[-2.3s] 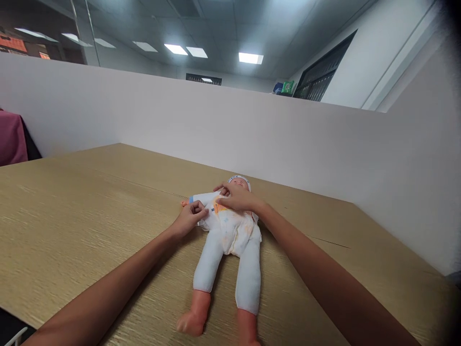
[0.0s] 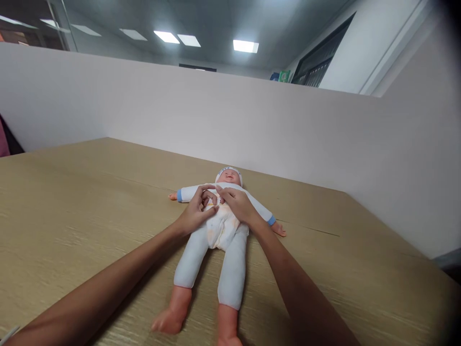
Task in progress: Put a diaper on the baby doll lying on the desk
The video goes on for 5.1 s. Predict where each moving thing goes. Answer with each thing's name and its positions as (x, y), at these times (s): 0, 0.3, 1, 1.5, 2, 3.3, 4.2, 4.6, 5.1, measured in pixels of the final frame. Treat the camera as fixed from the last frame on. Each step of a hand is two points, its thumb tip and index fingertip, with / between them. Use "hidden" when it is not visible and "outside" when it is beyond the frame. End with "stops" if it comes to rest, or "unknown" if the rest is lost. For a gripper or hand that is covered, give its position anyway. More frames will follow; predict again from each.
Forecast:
left hand: (220, 206)/(218, 190) (214, 201)/(212, 189) (213, 200)/(214, 199) (211, 213)/(225, 203) (209, 255)/(196, 254) (210, 239)/(195, 231) (210, 229)/(214, 225) (214, 237)/(214, 232) (210, 253)/(214, 230)
right hand: (218, 187)/(224, 204) (217, 196)/(223, 205) (220, 199)/(226, 199) (231, 198)/(230, 194) (234, 262)/(232, 264) (229, 245)/(240, 239) (226, 239)/(224, 230) (224, 241)/(225, 246) (221, 254)/(227, 249)

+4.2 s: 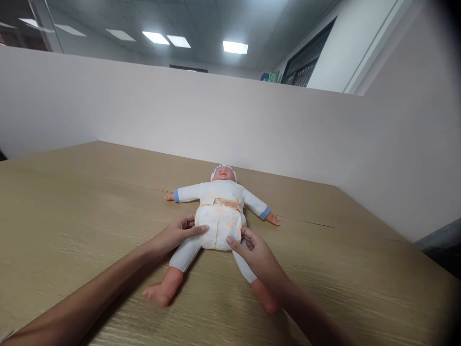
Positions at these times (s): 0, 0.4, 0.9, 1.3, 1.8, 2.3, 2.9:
left hand: (211, 226)/(214, 222) (215, 233)/(214, 229) (211, 250)/(213, 227) (211, 246)/(214, 227) (207, 223)/(212, 221) (196, 215)/(197, 212) (186, 208)/(196, 212)
right hand: (226, 234)/(223, 227) (224, 237)/(226, 242) (222, 250)/(227, 244) (223, 247)/(223, 243) (230, 237)/(230, 232) (244, 231)/(249, 228) (251, 233)/(251, 245)

